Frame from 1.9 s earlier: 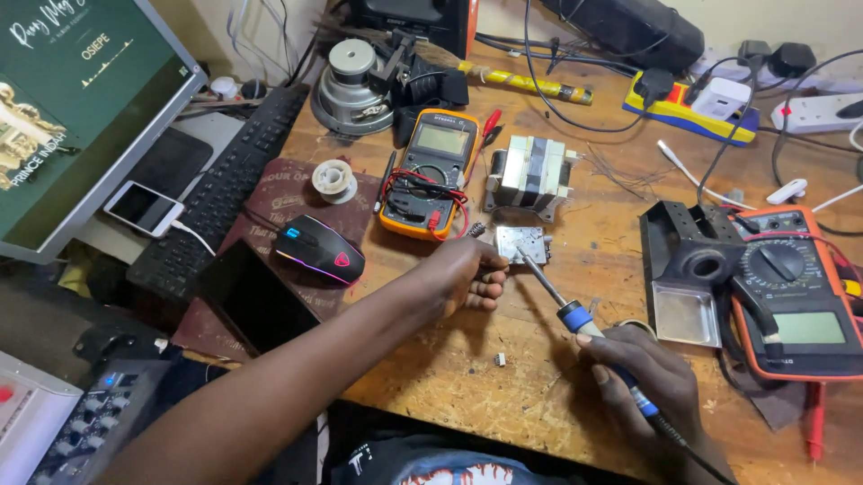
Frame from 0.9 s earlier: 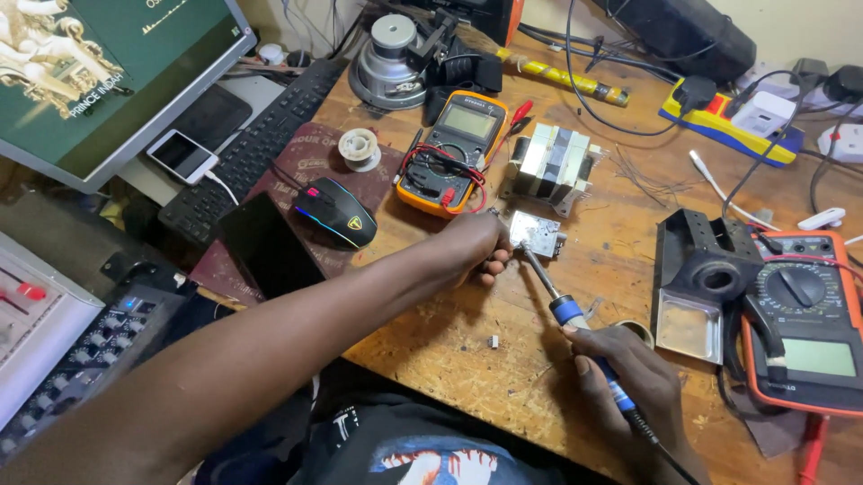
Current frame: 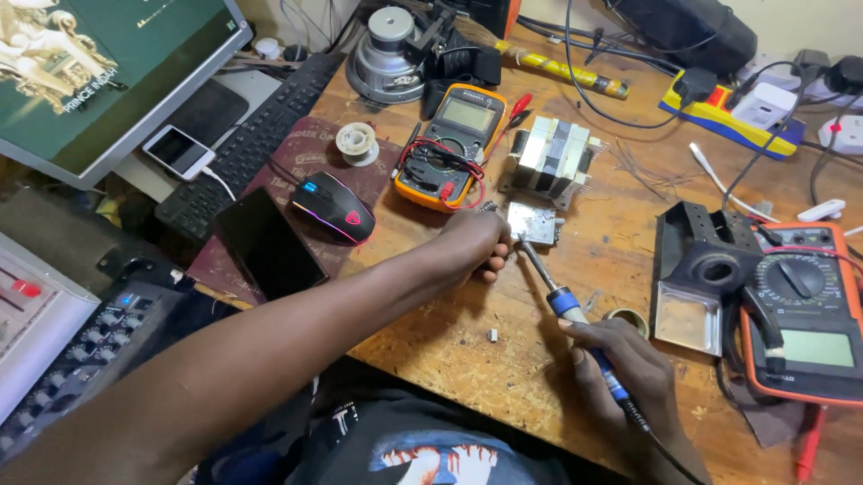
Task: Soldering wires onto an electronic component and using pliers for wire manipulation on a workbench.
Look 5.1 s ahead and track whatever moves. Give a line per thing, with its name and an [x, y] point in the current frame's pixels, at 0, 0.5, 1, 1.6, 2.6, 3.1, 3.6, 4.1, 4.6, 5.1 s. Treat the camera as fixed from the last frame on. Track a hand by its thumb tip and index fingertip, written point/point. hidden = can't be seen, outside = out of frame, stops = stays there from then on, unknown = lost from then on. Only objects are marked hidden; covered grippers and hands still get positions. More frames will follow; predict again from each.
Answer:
blue and grey soldering iron: [574, 317] [580, 318] [637, 294] [623, 229] [633, 222] [629, 235] [607, 226] [577, 222] [579, 230] [580, 305]
thin wires: [514, 241] [514, 242] [533, 244] [568, 232] [578, 249] [567, 260] [544, 254] [549, 247] [532, 256] [512, 238]
left hand: [502, 242]/[504, 238] [500, 245]/[509, 243] [521, 252]/[513, 257] [576, 246]/[579, 236] [569, 247]/[569, 244] [556, 236]/[557, 243] [528, 244]/[530, 249] [539, 258]/[540, 249] [521, 257]/[510, 273] [503, 241]/[498, 251]
right hand: [577, 350]/[563, 327] [584, 352]/[570, 336] [630, 334]/[637, 301] [578, 267]/[633, 243] [589, 261]/[644, 235] [570, 278]/[633, 255] [568, 263]/[621, 235] [547, 259]/[585, 226] [549, 260]/[582, 233] [587, 334]/[585, 319]

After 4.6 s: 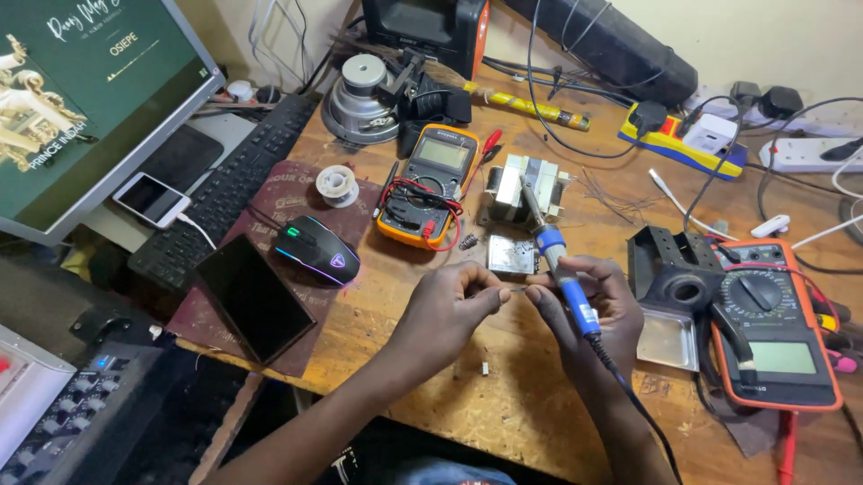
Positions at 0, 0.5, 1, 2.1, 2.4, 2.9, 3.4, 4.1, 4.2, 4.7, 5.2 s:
blue and grey soldering iron: [558, 261] [566, 333] [547, 334] [538, 347] [550, 348] [542, 351] [545, 351] [541, 347] [539, 346] [560, 348] [549, 342]
thin wires: [516, 288] [496, 269] [496, 265] [492, 269] [497, 269] [494, 269] [496, 270] [493, 268] [492, 270] [494, 277] [489, 271]
left hand: [506, 290]/[497, 306] [487, 273]/[483, 283] [491, 270]/[485, 279] [485, 271]/[480, 282] [490, 271]/[485, 284] [486, 271]/[485, 285] [488, 272]/[485, 284] [485, 273]/[482, 285] [486, 271]/[484, 284] [493, 277]/[478, 300] [476, 273]/[479, 275]
right hand: [533, 291]/[562, 264] [575, 360]/[572, 345] [544, 368]/[544, 336] [535, 376]/[530, 351] [543, 379]/[544, 357] [536, 382]/[531, 357] [536, 380]/[530, 355] [538, 380]/[532, 352] [534, 380]/[527, 350] [554, 378]/[553, 354] [547, 378]/[545, 349]

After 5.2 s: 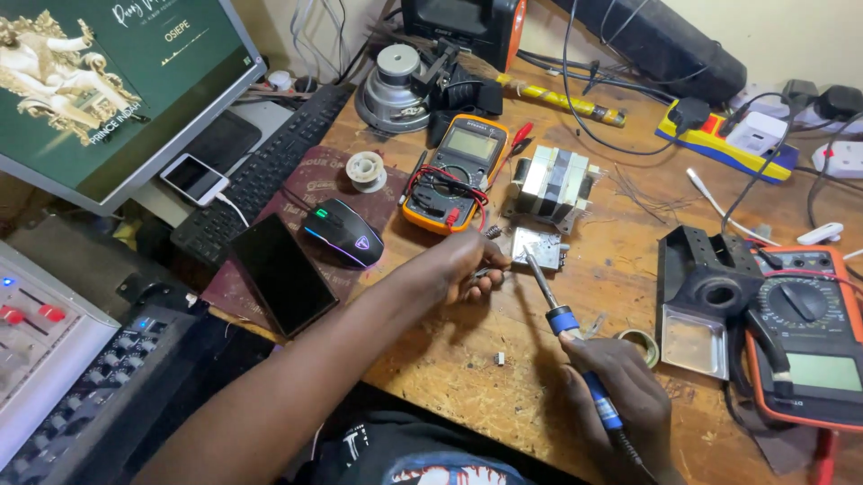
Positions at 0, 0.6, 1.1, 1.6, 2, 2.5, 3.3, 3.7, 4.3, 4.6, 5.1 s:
blue and grey soldering iron: [570, 335] [570, 336] [569, 338] [566, 341] [564, 341] [589, 343] [566, 342] [743, 406] [744, 332] [722, 337] [722, 337]
thin wires: [512, 264] [514, 260] [515, 261] [514, 261] [515, 259] [513, 269] [518, 263] [537, 247] [584, 217] [567, 203] [559, 213]
left hand: [500, 265]/[502, 267] [496, 257]/[511, 268] [499, 258]/[511, 272] [497, 258]/[512, 271] [497, 262]/[509, 272] [502, 266]/[503, 272] [494, 256]/[514, 266] [529, 247]/[529, 262] [578, 219]/[579, 228] [562, 209]/[566, 204] [555, 206]/[570, 202]
right hand: [565, 372]/[565, 343] [552, 368]/[557, 349] [566, 371]/[565, 347] [557, 374]/[557, 349] [560, 376]/[550, 347] [586, 377]/[583, 348] [558, 375]/[553, 349] [753, 428]/[751, 402] [752, 354]/[718, 332] [600, 294]/[593, 277] [560, 234]/[550, 237]

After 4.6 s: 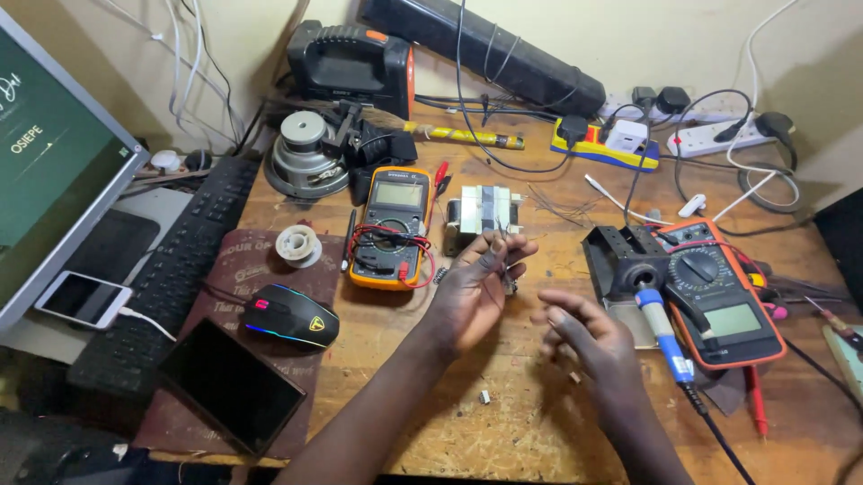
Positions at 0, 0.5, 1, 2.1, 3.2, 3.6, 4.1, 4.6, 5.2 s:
thin wires: [506, 240] [501, 250] [502, 255] [493, 252] [495, 249] [505, 255] [503, 261] [490, 256] [513, 253]
left hand: [503, 247]/[504, 240] [496, 246]/[508, 239] [490, 239]/[503, 239] [476, 217]/[488, 220] [486, 223]/[495, 229] [495, 230]/[508, 237] [496, 238]/[509, 243] [479, 220]/[488, 226] [500, 232]/[514, 236]
right hand: [555, 312]/[543, 296] [506, 268]/[497, 271] [510, 271]/[493, 277] [507, 270]/[492, 286] [507, 272]/[491, 282] [508, 275]/[493, 280] [516, 289]/[515, 317] [508, 277]/[502, 265] [536, 259]/[519, 273]

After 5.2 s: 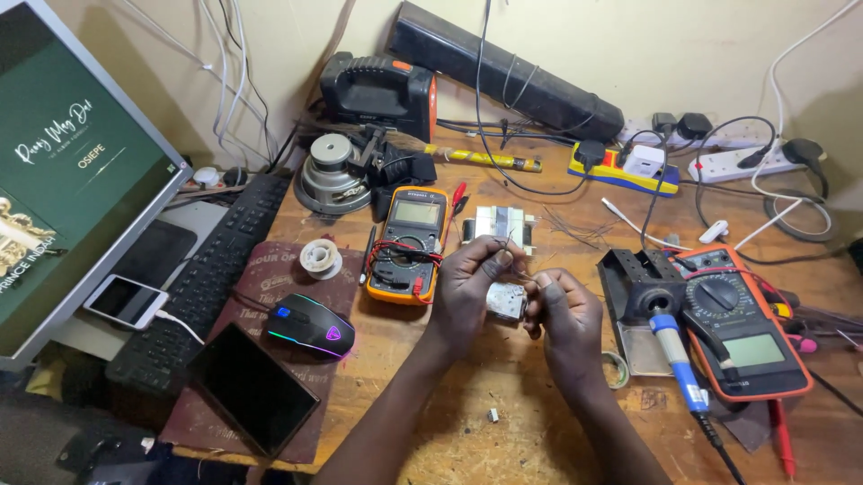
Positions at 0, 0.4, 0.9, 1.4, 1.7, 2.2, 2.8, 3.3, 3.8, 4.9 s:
left hand: [508, 250]/[522, 254] [504, 246]/[514, 243] [504, 249]/[514, 245] [510, 256]/[522, 259] [516, 258]/[526, 260] [509, 255]/[518, 254] [517, 254]/[527, 253] [514, 253]/[523, 247] [513, 251]/[529, 250] [508, 235]/[523, 235]
right hand: [544, 278]/[527, 290] [544, 278]/[534, 268] [528, 280]/[514, 278] [516, 291]/[509, 298] [522, 293]/[513, 301] [519, 288]/[506, 291] [520, 290]/[510, 297] [520, 289]/[507, 294] [518, 306]/[508, 318] [538, 279]/[525, 284]

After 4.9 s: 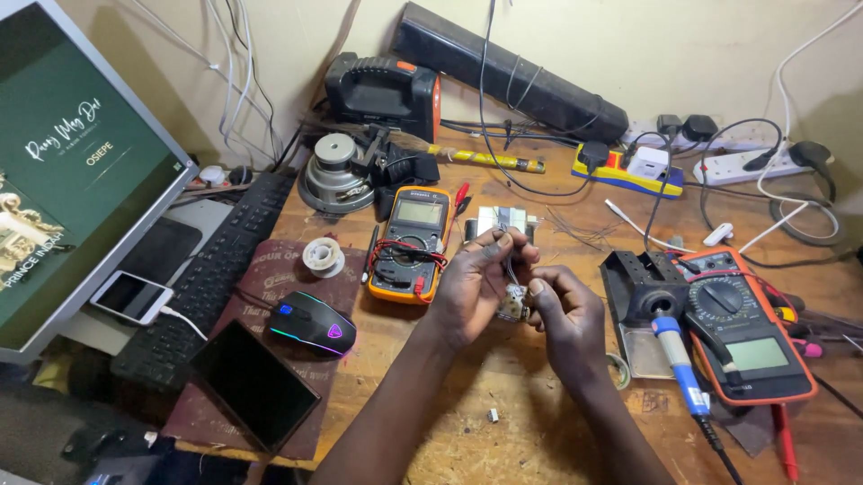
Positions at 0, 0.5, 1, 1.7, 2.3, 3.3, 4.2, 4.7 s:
thin wires: [514, 273] [525, 270] [546, 266] [550, 266] [547, 268] [540, 270] [547, 274] [547, 286]
left hand: [510, 236]/[525, 236] [516, 238]/[530, 234] [546, 269]/[546, 263] [538, 255]/[539, 257] [544, 262]/[546, 264] [528, 255]/[528, 255] [547, 275]/[546, 273] [537, 270]/[542, 264]
right hand: [539, 281]/[526, 285] [541, 279]/[534, 290] [556, 268]/[548, 282] [570, 277]/[552, 276] [548, 288]/[543, 296] [558, 276]/[547, 269] [550, 287]/[548, 291] [563, 279]/[568, 280]

